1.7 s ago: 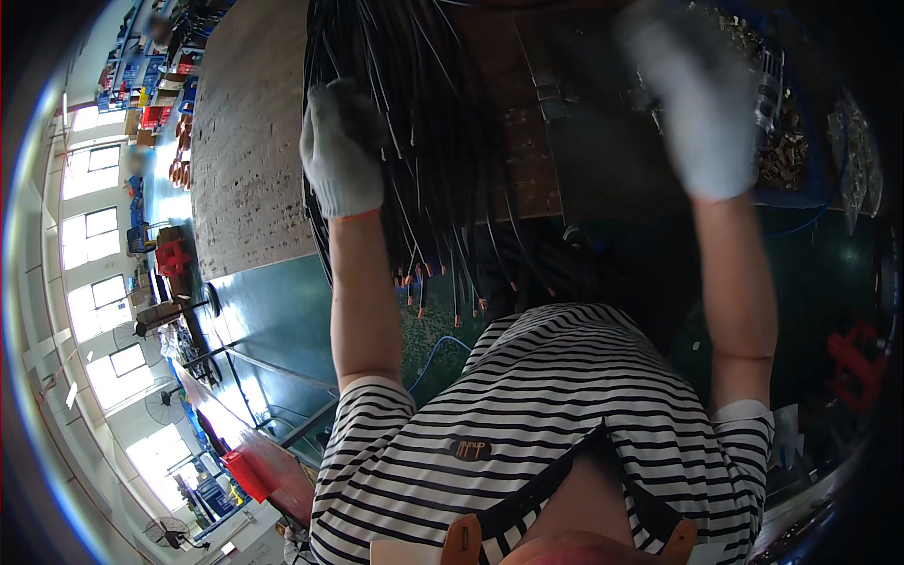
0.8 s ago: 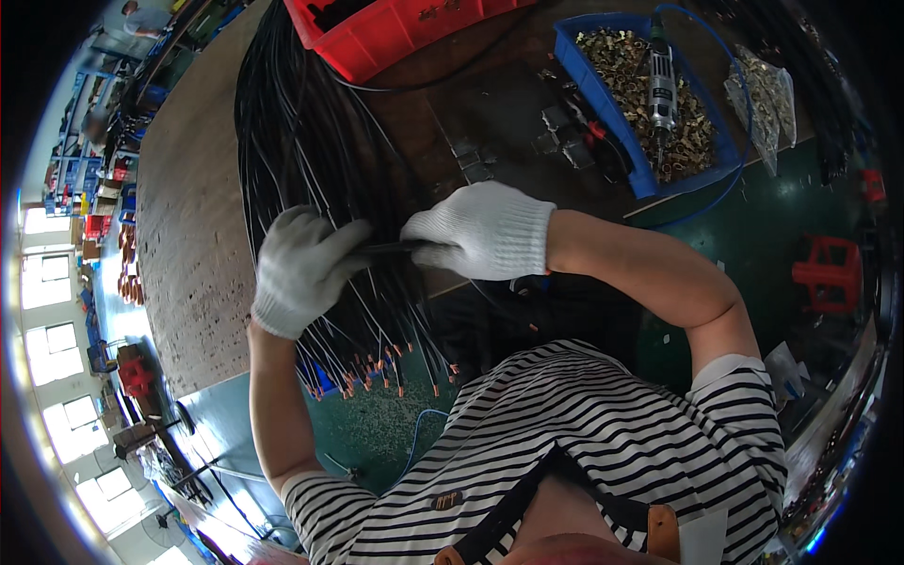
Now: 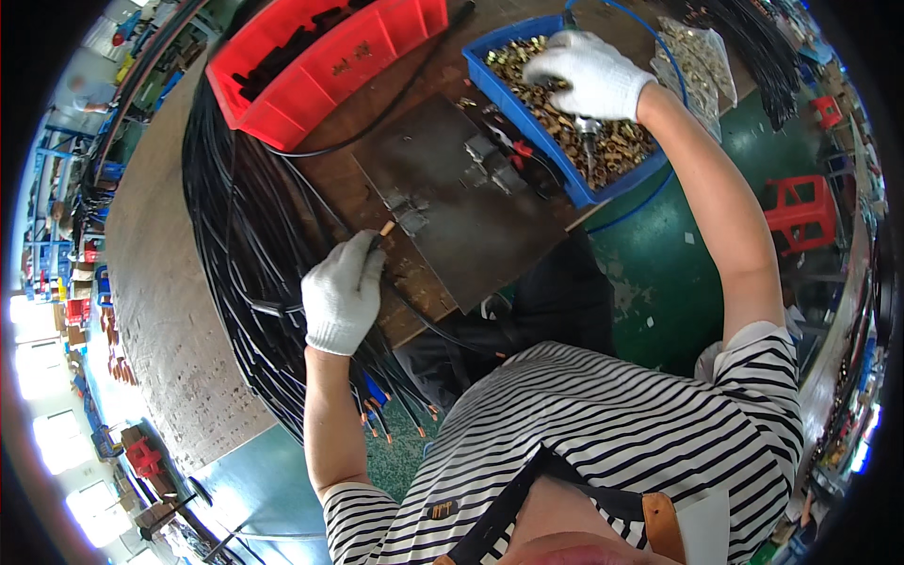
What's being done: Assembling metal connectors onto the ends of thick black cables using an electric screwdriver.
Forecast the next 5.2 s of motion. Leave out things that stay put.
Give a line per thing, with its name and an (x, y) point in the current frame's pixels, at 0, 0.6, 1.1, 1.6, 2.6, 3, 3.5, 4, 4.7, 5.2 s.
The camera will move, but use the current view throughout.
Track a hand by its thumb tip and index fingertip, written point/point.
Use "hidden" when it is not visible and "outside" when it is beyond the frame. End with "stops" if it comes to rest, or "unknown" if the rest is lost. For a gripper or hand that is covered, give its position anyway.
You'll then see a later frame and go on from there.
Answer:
silver electric screwdriver: (585, 116) (585, 116) (585, 116) (585, 116) (585, 116) (585, 116) (585, 116) (585, 116) (585, 116) (571, 81)
thick black cable with sleeve: (285, 309) (304, 308) (291, 303) (300, 301) (302, 302) (298, 302) (300, 292) (302, 289) (298, 292) (303, 280)
brass connector: hidden hidden (497, 143) (421, 204) (420, 208) (409, 219) (409, 211) (409, 212) (418, 210) (420, 204)
left hand: (373, 254)/(369, 237) (398, 255)/(389, 239) (386, 243)/(384, 217) (388, 245)/(392, 210) (393, 250)/(399, 212) (395, 243)/(393, 226) (399, 229)/(396, 219) (397, 231)/(395, 214) (397, 229)/(394, 218) (400, 223)/(398, 207)
right hand: (560, 93)/(538, 71) (572, 110)/(569, 100) (508, 123)/(491, 120) (440, 198)/(421, 188) (433, 194)/(418, 189) (417, 218)/(408, 210) (419, 206)/(411, 195) (414, 204)/(408, 194) (533, 92)/(543, 57) (584, 64)/(605, 36)

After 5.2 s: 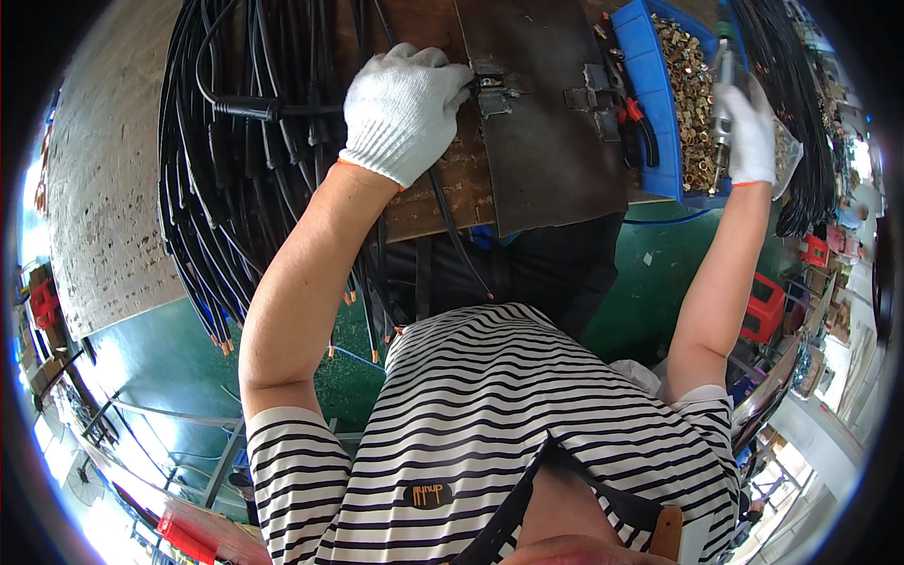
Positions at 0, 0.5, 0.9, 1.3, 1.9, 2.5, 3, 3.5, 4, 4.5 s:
silver electric screwdriver: (723, 88) (609, 32) (558, 29) (524, 46) (508, 40) (517, 70) (513, 85) (524, 68) (512, 66) (510, 88)
right hand: (721, 79)/(738, 72) outside outside (510, 28)/outside (539, 69)/outside outside outside outside (465, 5)/outside outside

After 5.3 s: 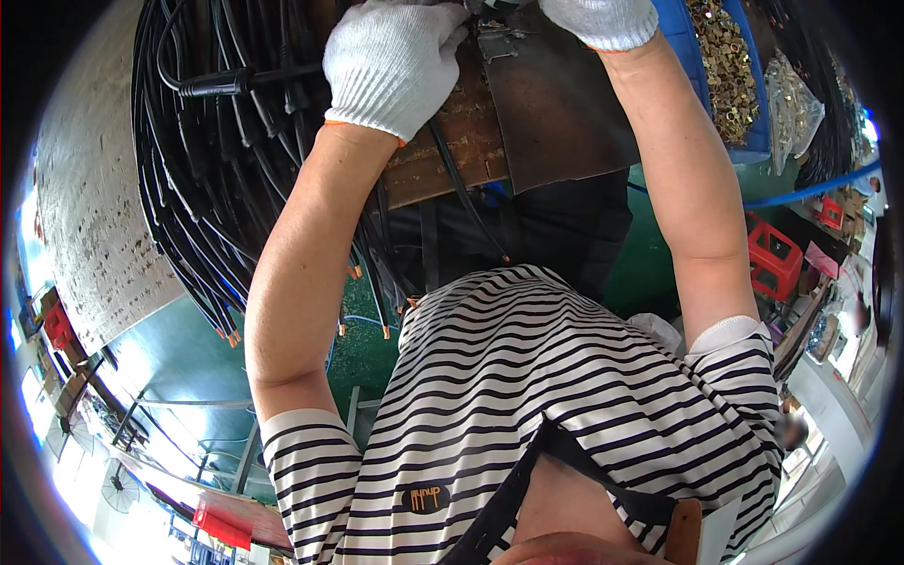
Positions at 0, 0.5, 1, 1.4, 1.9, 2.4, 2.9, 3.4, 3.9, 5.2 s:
silver electric screwdriver: (503, 4) (515, 8) (711, 29) (755, 48) (768, 83) stops
thick black cable with sleeve: (260, 78) (256, 77) (262, 70) (236, 106) (266, 113) (266, 98) (396, 74) (540, 87) (585, 130) (626, 158)
brass connector: (490, 23) (488, 23) (489, 19) (471, 4) (546, 40) (577, 45) (609, 17) (647, 80) (680, 161) (671, 177)
left hand: (454, 30)/(452, 17) (449, 27)/(437, 18) (452, 22)/(449, 7) (437, 22)/(431, 3) (490, 57)/(489, 26) (508, 64)/(513, 34) (293, 104)/(312, 33) (454, 113)/(472, 63) (498, 146)/(528, 85) (564, 170)/(599, 111)

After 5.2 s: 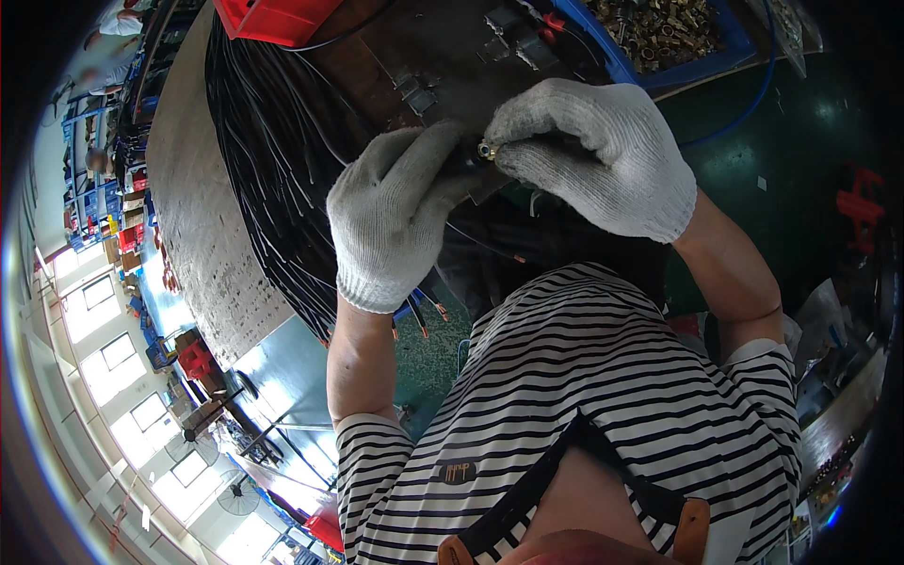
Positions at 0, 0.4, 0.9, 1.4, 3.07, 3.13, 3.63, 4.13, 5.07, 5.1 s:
thick black cable with sleeve: (463, 153) (457, 119) (338, 55) (292, 41) hidden hidden hidden hidden hidden hidden
thick black cable with sleeve: (466, 234) (466, 234) (466, 234) (466, 234) (466, 234) (466, 234) (397, 229) (372, 187) (287, 224) (287, 225)
left hand: (449, 180)/(444, 128) (448, 154)/(443, 112) (252, 51)/(329, 11) (353, 6)/outside (259, 181)/(292, 153) (271, 184)/(294, 163) (402, 239)/(399, 207) (367, 203)/(369, 176) (390, 144)/(386, 119) (391, 145)/(387, 119)
right hand: (506, 157)/(500, 136) (475, 116)/(466, 110) (373, 19)/(355, 31) outside/(341, 29) (461, 91)/(471, 86) (449, 203)/(472, 188) (436, 232)/(437, 215) (426, 170)/(436, 154) outside outside

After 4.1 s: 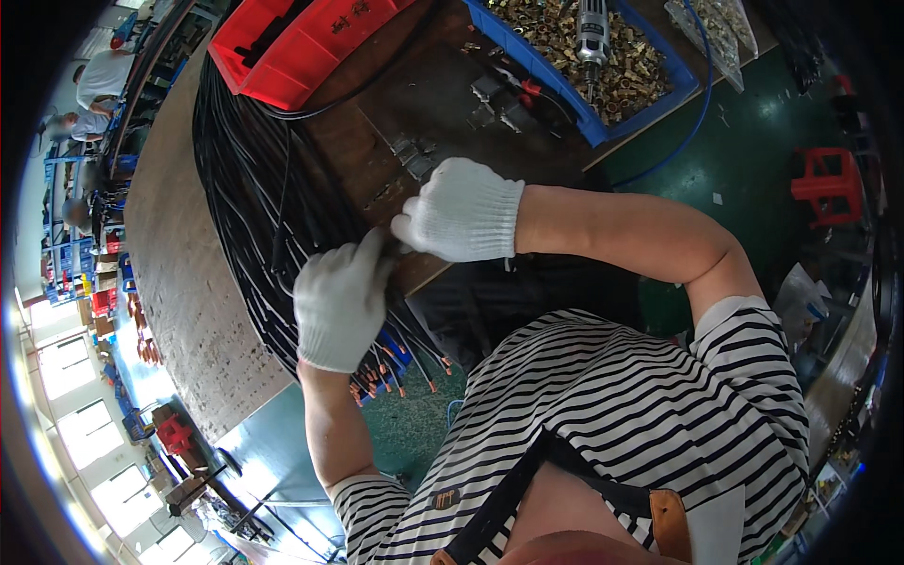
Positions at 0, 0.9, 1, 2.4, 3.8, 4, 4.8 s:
silver electric screwdriver: (593, 28) (593, 28) (593, 28) (593, 28) (593, 28) (593, 28) (583, 2)
thick black cable with sleeve: (390, 247) (312, 286) (312, 288) (308, 278) (312, 267) (317, 266) (323, 256)
left hand: (373, 266)/(374, 240) (392, 210)/(386, 187) (392, 211)/(386, 187) (385, 200)/(384, 166) (389, 172)/(388, 158) (396, 176)/(394, 166) (399, 169)/(397, 158)
right hand: (425, 233)/(433, 219) (551, 18)/(547, 8) (548, 19)/(544, 8) (433, 138)/(411, 142) (406, 139)/(403, 129) (409, 149)/(408, 137) (553, 8)/outside

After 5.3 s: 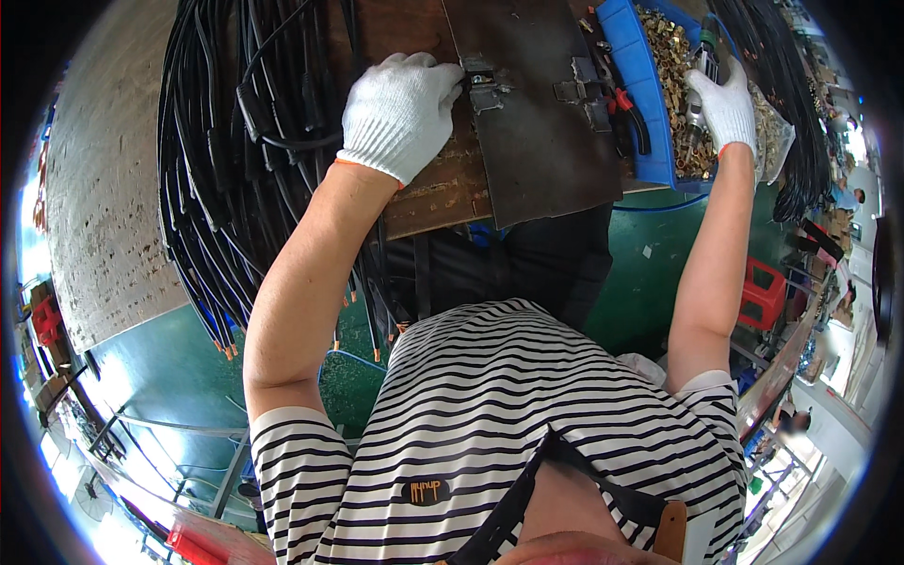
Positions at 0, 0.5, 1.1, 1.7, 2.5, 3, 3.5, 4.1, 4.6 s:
silver electric screwdriver: (702, 78) (697, 45) (516, 42) (496, 55) (530, 55) (713, 84) (702, 112) stops
thick black cable with sleeve: (294, 144) (290, 147) (286, 148) (287, 149) (286, 144) (274, 167) (287, 175) (297, 170) (490, 116)
brass connector: (482, 79) (481, 80) (482, 81) (480, 80) (476, 79) (504, 88) (522, 103) (543, 119) (700, 68)
left hand: (448, 87)/(447, 74) (448, 91)/(448, 76) (447, 89)/(446, 76) (448, 85)/(447, 72) (446, 85)/(442, 71) (461, 101)/(456, 81) (479, 121)/(475, 97) (494, 140)/(492, 112) (379, 108)/(400, 45)
right hand: (690, 71)/(723, 61) (763, 14)/outside outside outside outside (706, 41)/(707, 45) (637, 65)/(626, 39) (563, 113)/(535, 101) (723, 72)/(702, 60)

